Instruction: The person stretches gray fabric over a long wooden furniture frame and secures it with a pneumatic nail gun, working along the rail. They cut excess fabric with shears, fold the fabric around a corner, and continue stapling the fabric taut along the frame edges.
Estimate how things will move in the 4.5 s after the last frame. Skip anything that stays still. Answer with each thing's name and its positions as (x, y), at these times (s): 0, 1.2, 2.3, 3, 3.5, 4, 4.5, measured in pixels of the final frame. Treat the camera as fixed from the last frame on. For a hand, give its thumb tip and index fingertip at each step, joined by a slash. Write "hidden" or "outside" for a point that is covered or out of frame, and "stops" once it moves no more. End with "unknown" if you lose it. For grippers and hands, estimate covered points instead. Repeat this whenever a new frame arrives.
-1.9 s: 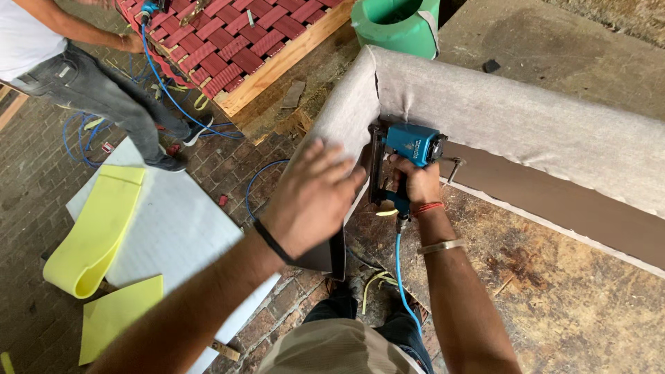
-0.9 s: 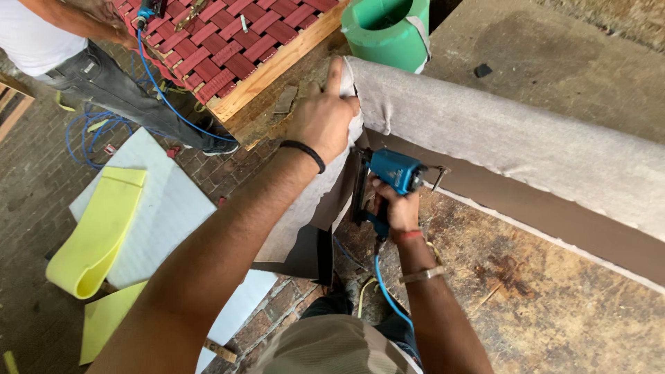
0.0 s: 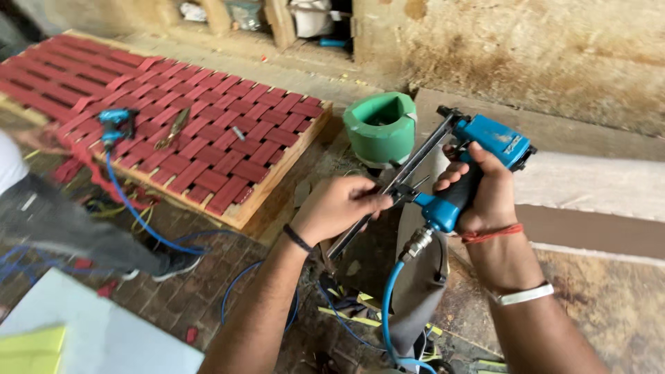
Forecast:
blue pneumatic staple gun: (468, 161) (499, 153) (606, 295) outside outside outside outside
strip of metal staples: hidden hidden (380, 169) outside (617, 354) hidden hidden
strip of metal staples: hidden hidden (377, 175) (615, 348) outside outside hidden
left hand: (390, 203)/(377, 201) (394, 141)/(395, 143) (374, 144)/(383, 145) outside (624, 319)/(606, 322) outside outside
right hand: (470, 141)/(445, 147) (484, 148)/(487, 149) outside/(601, 258) outside outside outside outside

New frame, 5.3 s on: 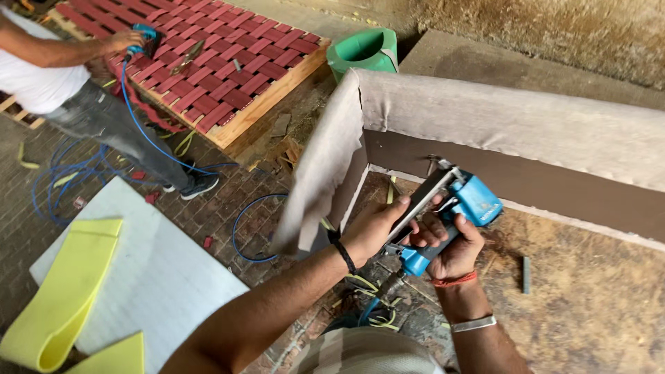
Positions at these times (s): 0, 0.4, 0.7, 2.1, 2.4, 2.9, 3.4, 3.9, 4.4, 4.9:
blue pneumatic staple gun: (455, 210) (397, 185) (381, 177) (379, 179) (383, 171) (382, 176) (371, 175) (378, 172) (370, 168) (369, 161)
gray upholstery fabric: (447, 112) (439, 118) (427, 120) (423, 120) (422, 120) (424, 118) (423, 118) (429, 120) (439, 119) (440, 122)
left hand: (407, 196)/(417, 226) (359, 126)/(356, 65) (340, 130)/(342, 76) (338, 131)/(338, 78) (341, 131)/(340, 77) (343, 129)/(342, 76) (346, 129)/(347, 76) (354, 127)/(356, 76) (361, 127)/(361, 75) (361, 126)/(359, 75)
right hand: (461, 214)/(436, 200) (386, 193)/(386, 187) (369, 181)/(367, 180) (367, 185)/(364, 184) (371, 177)/(370, 177) (370, 192)/(371, 186) (362, 195)/(381, 169) (368, 188)/(383, 174) (363, 189)/(378, 169) (359, 180)/(371, 163)

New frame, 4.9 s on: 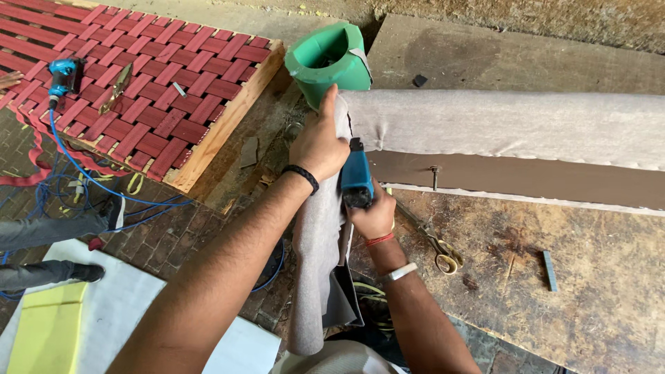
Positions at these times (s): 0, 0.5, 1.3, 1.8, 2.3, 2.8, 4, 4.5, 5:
blue pneumatic staple gun: (355, 175) (351, 169) (350, 158) (380, 149) (406, 213) (461, 267) outside (602, 334) (554, 284)
gray upholstery fabric: (431, 123) (431, 120) (431, 117) (442, 114) (442, 120) (492, 124) (595, 179) stops
left hand: (341, 140)/(329, 82) (335, 141)/(326, 85) (328, 121)/(324, 83) (321, 126)/(314, 89) (317, 123)/(314, 85) (344, 179)/(344, 133) (499, 288)/(509, 268) (492, 282)/(491, 263) (432, 309)/(421, 288)
right hand: (349, 198)/(358, 177) (346, 193)/(356, 163) (347, 184)/(354, 165) (373, 176)/(358, 156) (408, 234)/(406, 221) (467, 292)/(472, 259) outside (600, 367)/(620, 332) (552, 310)/(553, 280)

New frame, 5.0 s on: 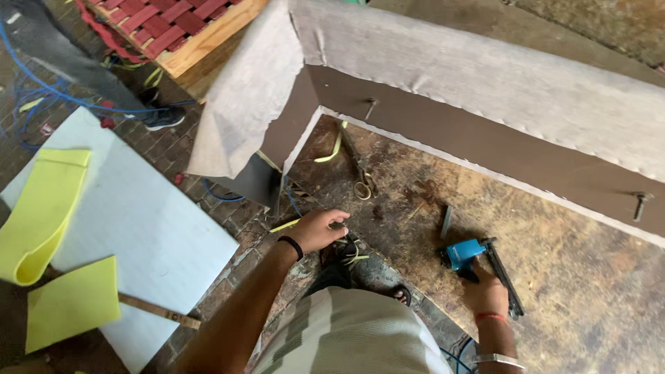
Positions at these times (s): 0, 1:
blue pneumatic staple gun: (473, 260) (486, 304)
left hand: (346, 231)/(346, 216) (386, 196)/(386, 184)
right hand: (461, 279)/(475, 257) (445, 307)/(484, 286)

